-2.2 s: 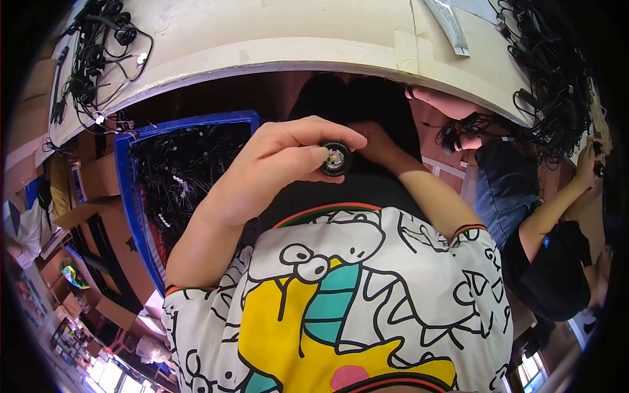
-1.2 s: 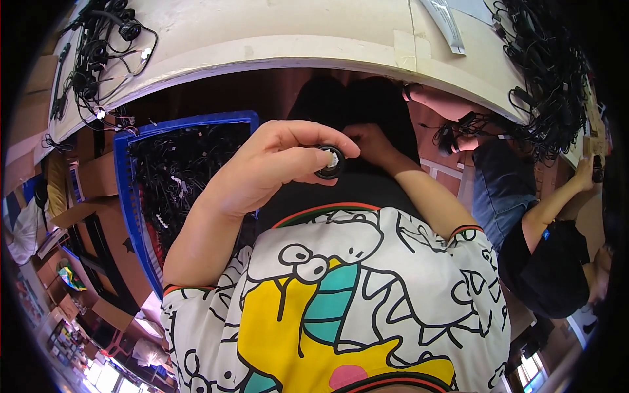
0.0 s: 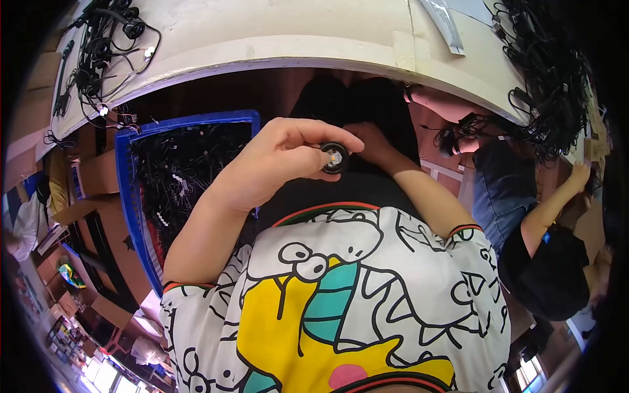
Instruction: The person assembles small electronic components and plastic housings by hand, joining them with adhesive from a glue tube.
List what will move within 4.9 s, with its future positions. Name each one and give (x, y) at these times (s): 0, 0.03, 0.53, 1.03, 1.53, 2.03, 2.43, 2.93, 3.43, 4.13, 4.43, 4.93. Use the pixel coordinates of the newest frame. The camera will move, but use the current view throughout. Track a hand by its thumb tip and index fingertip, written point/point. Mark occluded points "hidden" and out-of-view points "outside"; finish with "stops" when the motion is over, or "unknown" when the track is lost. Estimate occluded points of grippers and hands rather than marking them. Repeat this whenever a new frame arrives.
black gooseneck lamp with round housing: (334, 158) (331, 158) (329, 101) (268, 53) (236, 48) (328, 140) (396, 178) (305, 91) (241, 92) (242, 71) (230, 72) (246, 70)
clear round lens: hidden hidden hidden hidden hidden hidden hidden hidden hidden outside outside (239, 48)
left hand: (323, 163)/(352, 154) (322, 159)/(351, 150) (337, 126)/(345, 84) (202, 131)/(279, 89) (180, 157)/(244, 73) (321, 190)/(355, 174) (381, 194)/(389, 181) (304, 113)/(320, 98) (246, 123)/(260, 78) (232, 99)/(269, 60) (215, 99)/(256, 59) (245, 96)/(265, 72)
right hand: (342, 146)/(339, 141) (341, 145)/(339, 140) (344, 155)/(335, 122) (337, 167)/(321, 153) (336, 169)/(317, 148) (406, 206)/(393, 97) (410, 195)/(388, 159) (340, 48)/(331, 26) outside outside (294, 3)/outside (252, 50)/(241, 31)

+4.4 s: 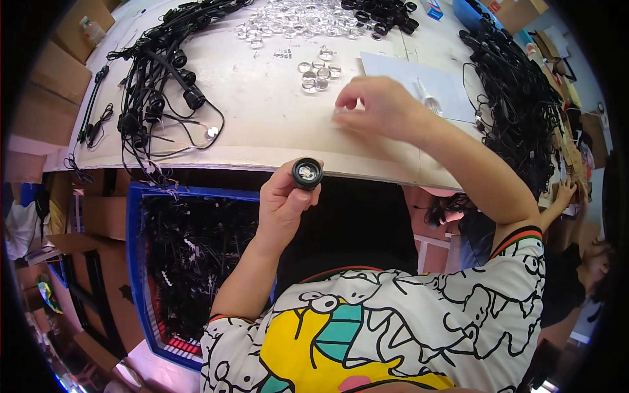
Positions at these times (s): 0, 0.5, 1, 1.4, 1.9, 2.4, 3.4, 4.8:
black gooseneck lamp with round housing: (307, 173) (314, 172) (325, 177) (310, 176) (310, 179) (354, 168) (412, 205) (412, 204)
clear round lens: (340, 110) (323, 161) (326, 174) (310, 174) (311, 174) hidden hidden hidden
black ring cap: hidden hidden hidden (384, 25) (392, 29) (382, 169) (418, 204) (424, 195)
left hand: (305, 196)/(319, 163) (316, 193)/(324, 174) (328, 187)/(329, 187) (316, 193)/(323, 179) (317, 186)/(326, 178) (358, 191)/(361, 169) (390, 209)/(401, 196) (405, 219)/(408, 203)
right hand: (343, 117)/(345, 103) (333, 166)/(324, 148) (343, 186)/(322, 159) (382, 29)/(387, 24) (387, 34)/(390, 23) (394, 177)/(378, 158) (437, 245)/(440, 205) (432, 224)/(426, 185)

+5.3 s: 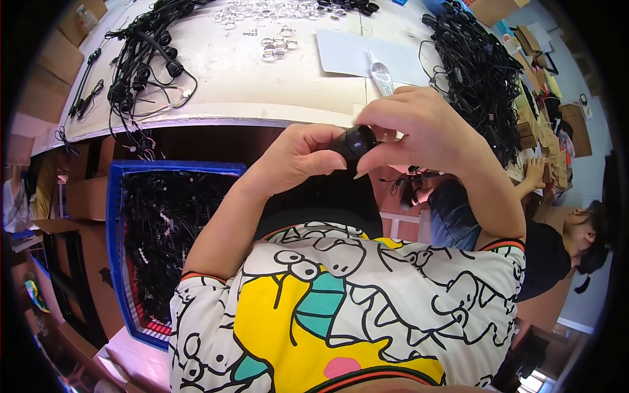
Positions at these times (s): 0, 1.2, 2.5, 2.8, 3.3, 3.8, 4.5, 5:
black gooseneck lamp with round housing: (352, 144) (352, 123) hidden hidden hidden hidden hidden hidden
black gooseneck lamp with round housing: (174, 68) (174, 68) (174, 68) (174, 68) (174, 68) (174, 68) (168, 76) (99, 88)
black ring cap: (363, 139) (363, 115) hidden hidden hidden hidden hidden hidden
left hand: (347, 158)/(355, 151) (355, 146)/(351, 135) (238, 102)/(269, 65) (241, 93)/(266, 72) (235, 102)/(251, 85) (188, 96)/(189, 83) (152, 49)/(147, 61) (77, 40)/(95, 30)
right hand: (373, 169)/(371, 130) (368, 130)/(372, 109) unknown

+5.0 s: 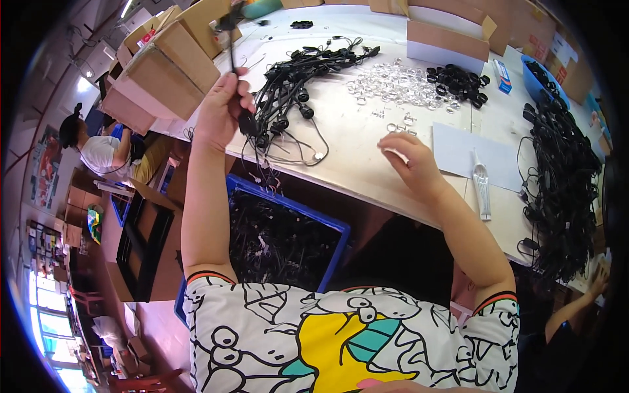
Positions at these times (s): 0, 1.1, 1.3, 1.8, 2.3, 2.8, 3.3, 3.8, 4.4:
black gooseneck lamp with round housing: (248, 124) (357, 187) (337, 186) (259, 153) (403, 247) (412, 249) (410, 259) (405, 263) (405, 264)
left hand: (231, 76)/(247, 73) (325, 190)/(356, 169) (307, 185)/(340, 158) (217, 155)/(247, 130) (402, 252)/(416, 236) (390, 236)/(397, 234) (385, 250)/(386, 253) (388, 256)/(390, 254) (390, 263)/(391, 262)
right hand: (387, 154)/(382, 146) (402, 264)/(408, 248) (409, 257)/(409, 249) (408, 267)/(407, 255) (416, 232)/(415, 219) (411, 245)/(406, 247) (409, 255)/(411, 250) (403, 261)/(402, 264) (406, 260)/(403, 264)

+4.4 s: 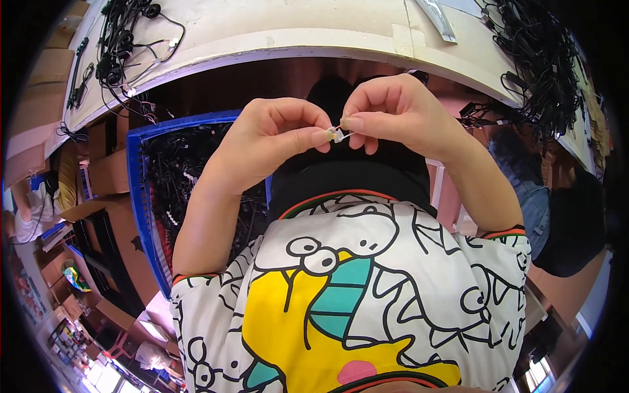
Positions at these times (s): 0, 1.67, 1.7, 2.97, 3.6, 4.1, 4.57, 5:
black gooseneck lamp with round housing: (354, 128) (337, 114) (336, 112) (280, 93) (300, 118) (302, 122) stops
white glue tube: (435, 16) (435, 16) (435, 16) (430, 10) (386, 139) (374, 144) (367, 139) (360, 139)
left hand: (328, 134)/(330, 133) (322, 107)/(327, 110) (321, 104)/(326, 107) (315, 101)/(305, 92) (329, 130)/(317, 115) (327, 136)/(318, 120) (325, 139)/(318, 123) (321, 141)/(317, 124)
right hand: (352, 120)/(350, 129) (343, 111)/(338, 97) (340, 108)/(337, 94) outside (355, 131)/(372, 139) (342, 132)/(362, 145) (333, 127)/(351, 141) (323, 129)/(342, 144)

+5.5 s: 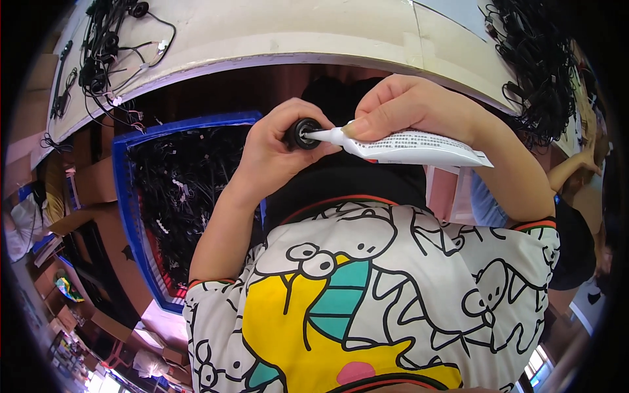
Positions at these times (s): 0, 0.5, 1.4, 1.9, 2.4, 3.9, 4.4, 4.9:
black gooseneck lamp with round housing: (306, 134) (326, 110) (264, 50) (263, 59) (273, 111) (319, 158) (328, 132) (266, 74)
white glue tube: (403, 147) (443, 121) (429, 8) stops
left hand: (335, 150)/(328, 130) (354, 137)/(351, 106) (290, 78)/(263, 3) (297, 84)/(265, 12) (325, 132)/(304, 60) (327, 169)/(345, 159) (329, 163)/(351, 110) (279, 97)/(289, 45)
right hand: (354, 135)/(361, 148) (429, 95)/(427, 110) (311, 149)/(301, 136) (306, 138)/(304, 140) (305, 137)/(302, 138) (330, 144)/(324, 146) (328, 142)/(323, 135) outside

